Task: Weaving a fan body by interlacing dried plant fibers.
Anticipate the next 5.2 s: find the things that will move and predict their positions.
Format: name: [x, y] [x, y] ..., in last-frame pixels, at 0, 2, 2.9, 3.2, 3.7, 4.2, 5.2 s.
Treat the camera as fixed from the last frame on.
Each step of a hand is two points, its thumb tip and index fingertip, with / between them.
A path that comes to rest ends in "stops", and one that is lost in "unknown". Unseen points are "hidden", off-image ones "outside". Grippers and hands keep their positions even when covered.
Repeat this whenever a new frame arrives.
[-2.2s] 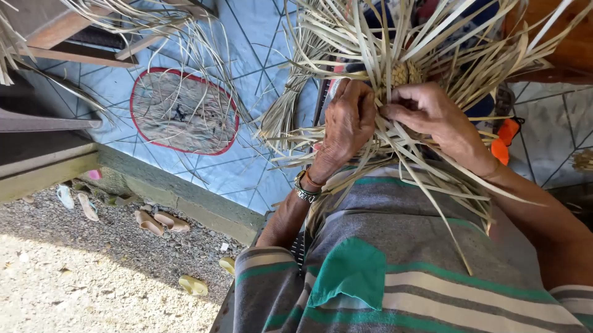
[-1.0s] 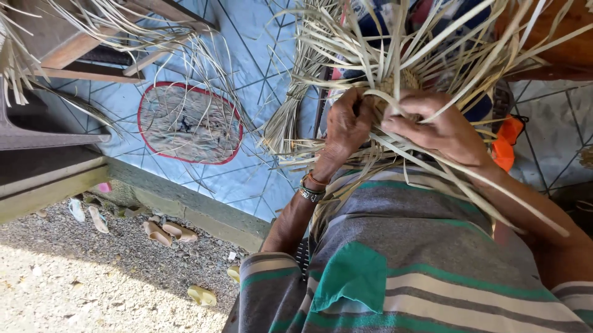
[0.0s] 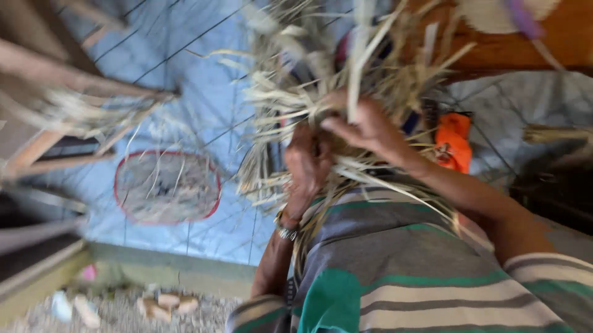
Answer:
partly woven straw fan body: [335, 125] [333, 131] [323, 104] [333, 83] [347, 118] [365, 102] [368, 106]
left hand: [318, 141]/[319, 135] [309, 129]/[310, 136] [342, 175]/[330, 158] [346, 154]/[366, 133] [263, 84]/[280, 81] [393, 130]/[366, 97] [412, 141]/[393, 119]
right hand: [323, 124]/[322, 102] [359, 116]/[323, 119] [358, 144]/[345, 131] [370, 128]/[349, 120] [368, 155]/[344, 147] [381, 157]/[365, 148] [511, 144]/[511, 125]

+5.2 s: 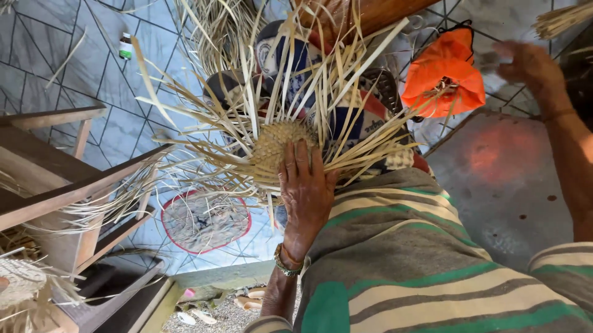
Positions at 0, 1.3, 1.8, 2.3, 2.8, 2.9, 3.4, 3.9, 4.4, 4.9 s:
knife with purple handle: hidden hidden hidden [427, 41] [318, 136] [320, 130] [340, 90] [429, 41] [524, 115] [442, 202]
single dried fiber strip: hidden hidden hidden hidden hidden hidden hidden hidden [362, 87] [357, 77]
left hand: [340, 167]/[316, 147] [364, 182]/[351, 147] [379, 172]/[387, 153] [329, 118]/[323, 115] [334, 110]/[331, 115] [331, 107]/[329, 106] [346, 115]/[338, 114] [352, 120]/[352, 102] [349, 119]/[355, 108] [351, 119]/[357, 105]

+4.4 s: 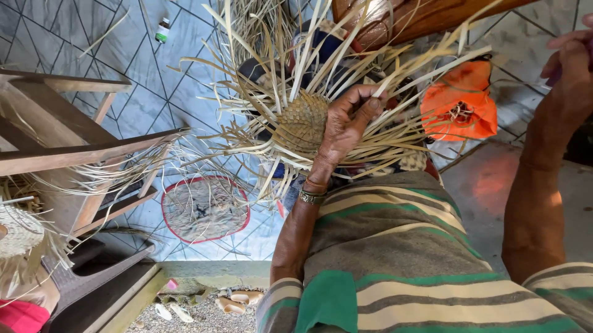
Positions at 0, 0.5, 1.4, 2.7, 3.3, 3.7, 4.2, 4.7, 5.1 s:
partly woven straw fan body: [305, 125] [302, 124] [299, 122] [306, 122] [306, 122] [306, 122] [306, 122] [306, 122] [314, 118]
knife with purple handle: [554, 76] [476, 98] [479, 80] [422, 109] [411, 146] [442, 40] outside outside outside
single dried fiber strip: [394, 74] [392, 60] [444, 86] [427, 71] [443, 117] [406, 75] [321, 63] [291, 116] [247, 149]
left hand: [376, 103]/[384, 93] [380, 100]/[388, 88] [336, 95]/[353, 76] [384, 119]/[392, 111] [392, 113]/[391, 85] [404, 118]/[419, 113] [309, 110]/[330, 101] [269, 135]/[272, 123] [197, 188]/[200, 194]
right hand: [573, 47]/[581, 25] [475, 126]/[474, 118] [475, 67]/[474, 82] [423, 106]/[422, 121] [413, 156]/[416, 162] [395, 175]/[404, 171] outside [298, 91]/[289, 74] [264, 139]/[267, 135]

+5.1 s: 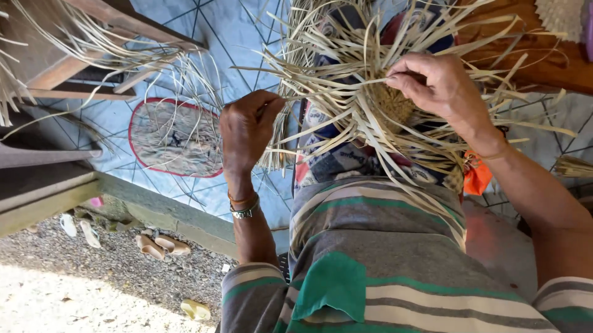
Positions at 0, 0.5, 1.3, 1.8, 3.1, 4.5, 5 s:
partly woven straw fan body: [389, 97] [382, 88] [382, 94] [381, 111] [379, 120] [385, 110] [378, 91]
left hand: [282, 99]/[282, 107] [358, 77]/[339, 80] [348, 91]/[350, 90] [336, 112]/[336, 118] [345, 128]/[343, 127] [341, 123]/[334, 136] [334, 118]/[330, 123]
right hand: [389, 83]/[388, 82] [369, 83]/[369, 81] [368, 88]/[368, 88] [353, 129]/[364, 101] [346, 101]/[345, 104] [349, 236]/[332, 184] [468, 82]/[459, 76]

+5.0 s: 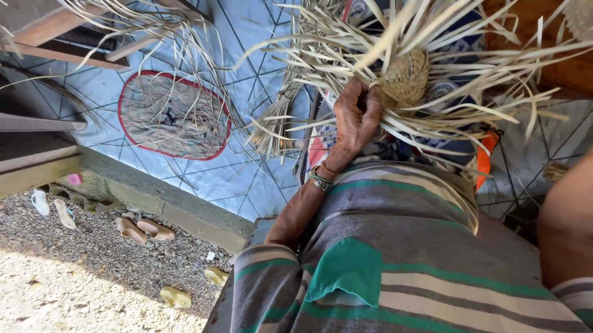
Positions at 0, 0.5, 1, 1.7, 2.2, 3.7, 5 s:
left hand: [373, 92]/[367, 98] [371, 92]/[371, 95] [375, 85]/[370, 100] [361, 84]/[355, 85] [371, 64]/[349, 66] [359, 96]/[360, 102] [366, 93]/[367, 94]
right hand: [503, 70]/[490, 65] [378, 89]/[381, 82] [359, 202]/[342, 183] [472, 62]/[470, 51] [374, 85]/[376, 77] [383, 101]/[375, 89] [375, 95]/[386, 93]

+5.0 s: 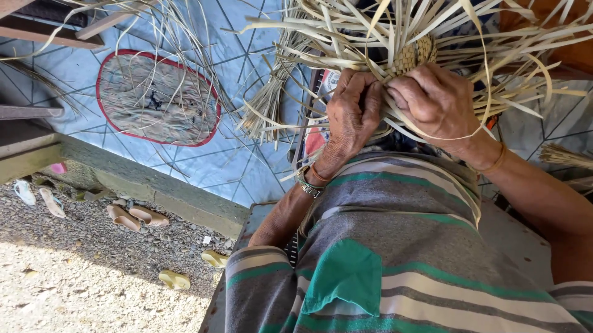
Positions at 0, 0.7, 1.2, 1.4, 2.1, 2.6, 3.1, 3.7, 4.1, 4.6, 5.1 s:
partly woven straw fan body: [408, 65] [409, 70] [407, 68] [406, 64] [413, 63] [422, 69] [421, 73] [424, 71] [403, 62] [399, 60] [398, 63]
left hand: [376, 84]/[376, 84] [381, 86]/[382, 88] [386, 99]/[382, 83] [376, 92]/[377, 81] [375, 86]/[385, 85] [389, 85]/[389, 97] [388, 87]/[389, 86] [390, 90]/[390, 90] [354, 83]/[357, 80] [355, 87]/[357, 84] [356, 86]/[359, 87]
right hand: [384, 85]/[397, 83] [402, 68]/[410, 73] [380, 83]/[406, 85] [401, 104]/[401, 100] [402, 108]/[402, 98] [411, 115]/[403, 110] [411, 128]/[411, 131] [410, 104]/[412, 101] [383, 94]/[378, 85] [385, 99]/[372, 75] [377, 91]/[384, 87]

